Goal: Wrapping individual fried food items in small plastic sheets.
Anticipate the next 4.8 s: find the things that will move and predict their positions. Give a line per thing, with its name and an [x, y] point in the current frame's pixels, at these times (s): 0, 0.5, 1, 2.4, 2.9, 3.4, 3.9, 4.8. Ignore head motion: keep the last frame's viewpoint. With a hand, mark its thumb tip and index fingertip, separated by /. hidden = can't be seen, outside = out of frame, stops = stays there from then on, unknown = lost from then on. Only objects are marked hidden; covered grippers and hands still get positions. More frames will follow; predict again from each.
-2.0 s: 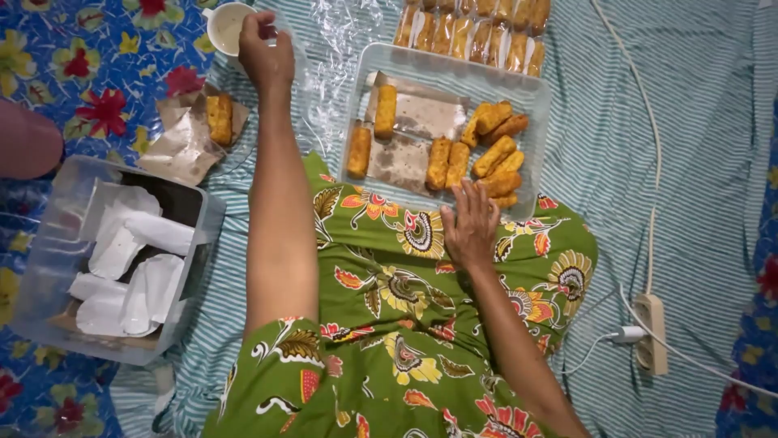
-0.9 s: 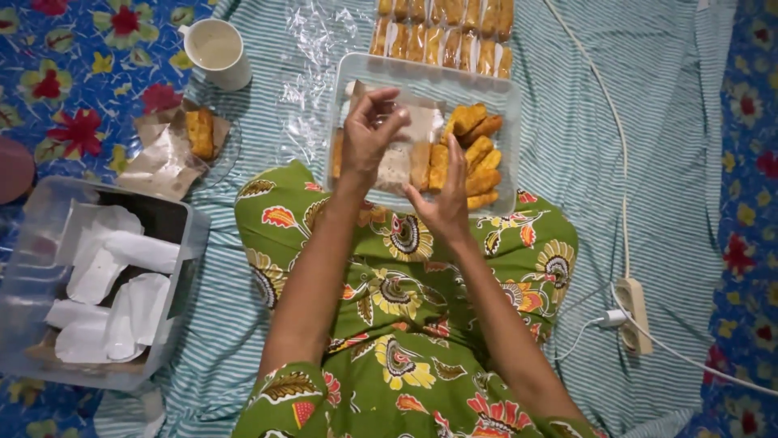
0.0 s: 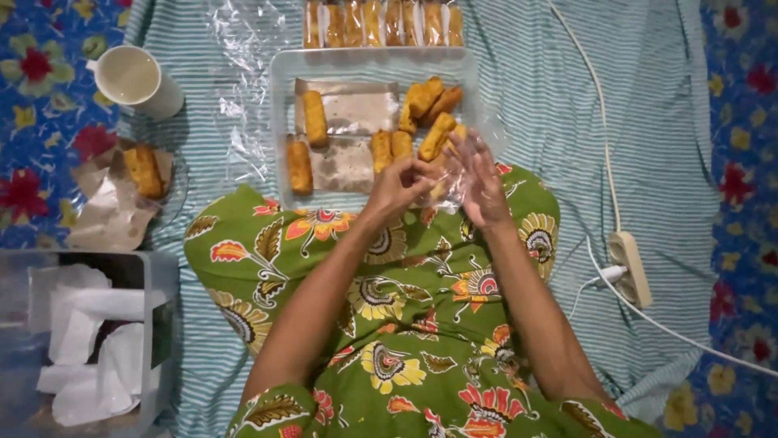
left hand: [434, 185]/[431, 168] [417, 171]/[418, 161] [412, 155]/[407, 158] [421, 181]/[409, 153] [417, 179]/[410, 159] [426, 188]/[421, 170] [421, 169]/[404, 153] [407, 163]/[409, 162]
right hand: [477, 154]/[470, 129] [496, 144]/[493, 143] [495, 149]/[494, 155] [507, 153]/[502, 159] [510, 152]/[497, 146] [460, 170]/[463, 148] [460, 168]/[467, 146] [452, 173]/[457, 153]

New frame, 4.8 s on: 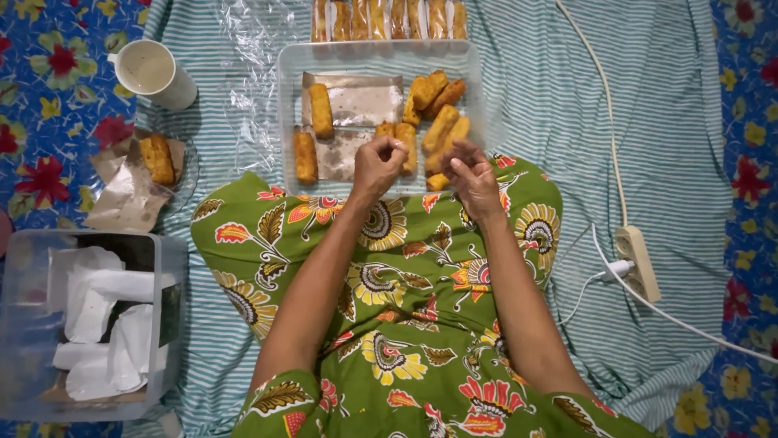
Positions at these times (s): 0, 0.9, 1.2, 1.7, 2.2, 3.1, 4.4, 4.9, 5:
left hand: [409, 150]/[411, 149] [421, 153]/[407, 145] [424, 152]/[413, 147] [416, 149]/[406, 141] [415, 152]/[396, 136] [419, 155]/[403, 132] [423, 161]/[400, 121] [426, 169]/[412, 128] [426, 169]/[411, 127]
right hand: [454, 160]/[458, 141] [458, 158]/[464, 140] [457, 158]/[463, 139] [457, 158]/[462, 139] [453, 160]/[457, 140] [453, 159]/[457, 141] [460, 157]/[464, 142] [460, 153]/[466, 154] [461, 154]/[467, 155]

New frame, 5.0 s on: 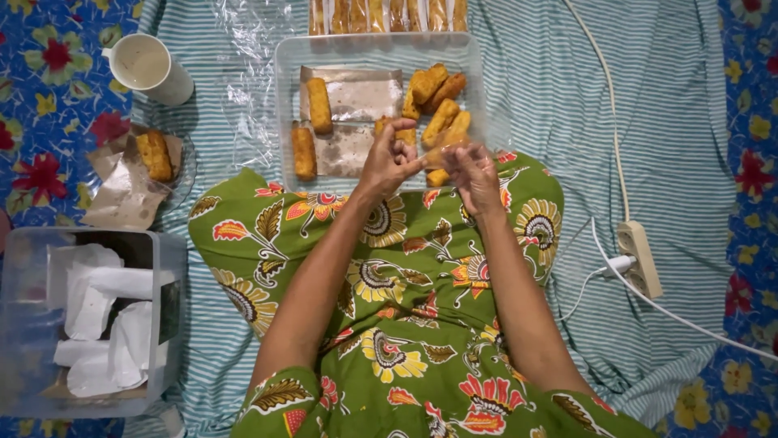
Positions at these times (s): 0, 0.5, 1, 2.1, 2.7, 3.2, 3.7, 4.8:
left hand: [426, 165]/[410, 123] [427, 165]/[402, 113] [427, 163]/[407, 116] [423, 165]/[408, 117] [401, 146]/[387, 120] [238, 129]/[225, 132] [124, 141]/[113, 172] [198, 104]/[202, 105]
right hand: [461, 149]/[468, 151] [470, 145]/[477, 150] [461, 149]/[468, 152] [465, 148]/[471, 151] [474, 139]/[476, 144] stops

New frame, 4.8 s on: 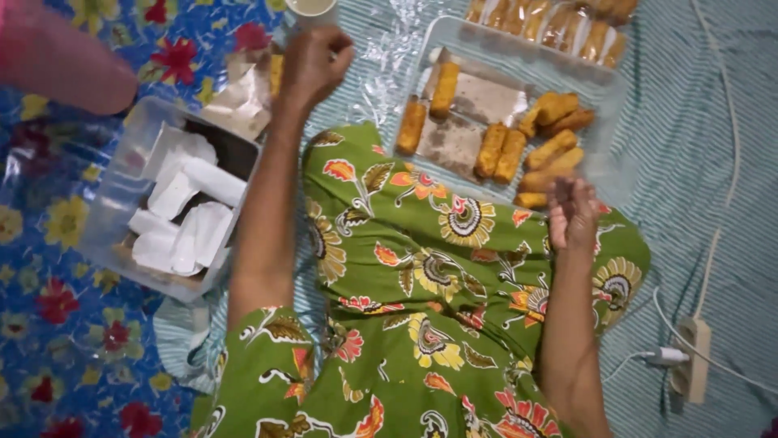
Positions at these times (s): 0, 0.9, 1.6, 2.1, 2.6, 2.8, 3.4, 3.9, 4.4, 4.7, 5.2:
clear plastic wrapper: [569, 180] [547, 172] [469, 112] [462, 132] [461, 119] stops
white paper liner: [215, 181] [215, 181] [215, 181] [215, 181] [215, 181] [215, 181] [213, 180] [217, 183] [200, 137] [376, 73] [539, 185]
left hand: [349, 48]/[351, 50] [516, 167]/[516, 160] [457, 103]/[474, 100] [448, 141]/[455, 137] [450, 131]/[451, 124] [410, 131]/[408, 129] [193, 168]/[159, 173] [203, 167]/[178, 162] [176, 115]/[174, 115] [385, 88]/[384, 85] [542, 219]/[539, 215]
right hand: [578, 181]/[580, 186] [568, 181]/[572, 183] [578, 179]/[574, 178] [578, 182]/[576, 182] [576, 175]/[572, 178] [574, 175]/[572, 178] [570, 177]/[566, 178] [572, 178]/[570, 180] [575, 178]/[571, 176] [588, 182]/[575, 179] [586, 185]/[546, 164]

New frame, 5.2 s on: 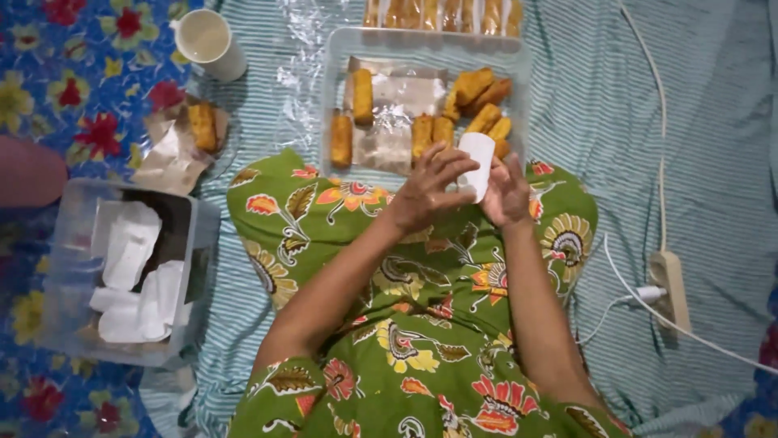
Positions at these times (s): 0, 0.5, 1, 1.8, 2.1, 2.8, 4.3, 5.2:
white paper liner: [474, 165] [482, 162] [456, 132] [494, 167] [513, 165] [563, 165] [430, 143] [410, 130]
left hand: [477, 199]/[473, 196] [469, 192]/[469, 184] [435, 155]/[438, 154] [465, 195]/[473, 178] [432, 152]/[430, 155] [428, 149]/[420, 155] [392, 121]/[427, 131] [370, 116]/[400, 122]
right hand: [515, 155]/[474, 144] [513, 154]/[483, 134] [533, 158]/[488, 140] [518, 152]/[491, 138] [547, 154]/[523, 136] [605, 160]/[578, 141] [479, 114]/[477, 101] [464, 170]/[490, 133]

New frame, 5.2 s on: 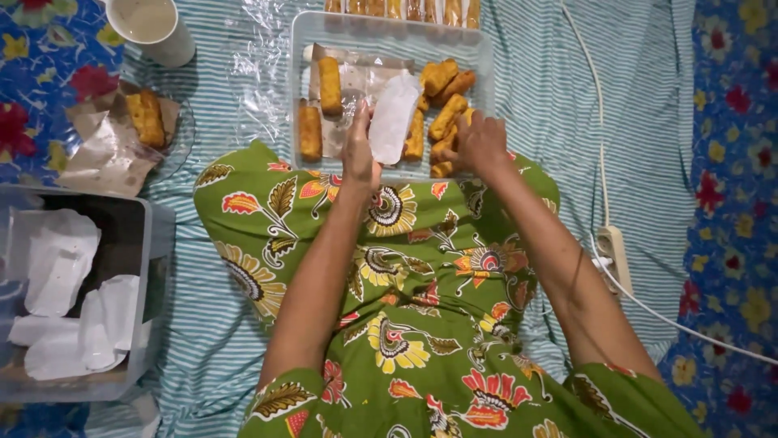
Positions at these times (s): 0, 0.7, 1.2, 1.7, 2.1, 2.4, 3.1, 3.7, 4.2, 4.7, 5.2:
golden fried roll: [447, 150] [447, 150] [447, 150] [447, 150] [447, 150] [446, 148] [445, 145] [443, 143] [447, 141] [463, 129] [421, 130]
left hand: [356, 104]/[384, 110] [360, 109]/[380, 109] [363, 110]/[372, 103] [360, 111]/[375, 105] [363, 111]/[373, 104] [362, 110]/[372, 104] [363, 110]/[372, 101] [360, 111]/[375, 104] [361, 112]/[375, 106] [383, 108]/[397, 109] [387, 114]/[417, 116]
right hand: [440, 158]/[462, 122] [445, 145]/[452, 134] [436, 146]/[451, 132] [430, 158]/[453, 132] [425, 163]/[454, 130] [431, 145]/[455, 120] [442, 145]/[451, 126] [438, 155]/[448, 117] [442, 150]/[454, 120] [464, 136]/[470, 97] [420, 138]/[421, 95]

